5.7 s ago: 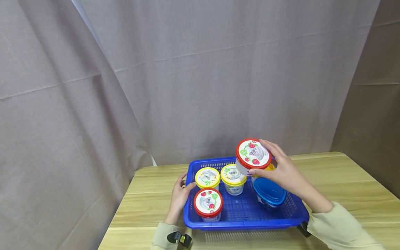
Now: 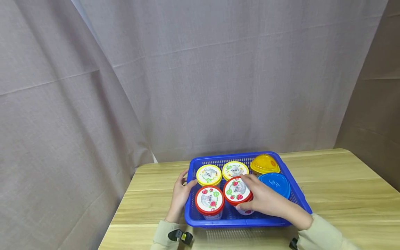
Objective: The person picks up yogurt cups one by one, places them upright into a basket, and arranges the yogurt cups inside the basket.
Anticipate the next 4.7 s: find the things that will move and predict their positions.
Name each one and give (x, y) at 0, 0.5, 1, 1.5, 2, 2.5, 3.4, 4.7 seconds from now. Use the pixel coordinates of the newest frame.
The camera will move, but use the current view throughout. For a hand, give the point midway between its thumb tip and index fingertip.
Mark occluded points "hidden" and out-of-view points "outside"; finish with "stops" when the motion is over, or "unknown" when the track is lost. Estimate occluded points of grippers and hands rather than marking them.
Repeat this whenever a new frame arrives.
right hand: (243, 190) (244, 190) (244, 193) (244, 194) (246, 197) (247, 197) (247, 196) (260, 202)

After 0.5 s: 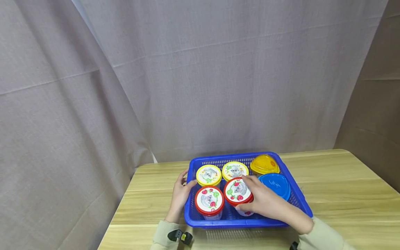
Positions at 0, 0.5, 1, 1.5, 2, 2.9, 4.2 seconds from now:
right hand: (244, 190) (244, 194) (243, 194) (246, 197) (247, 197) (246, 197) (260, 202)

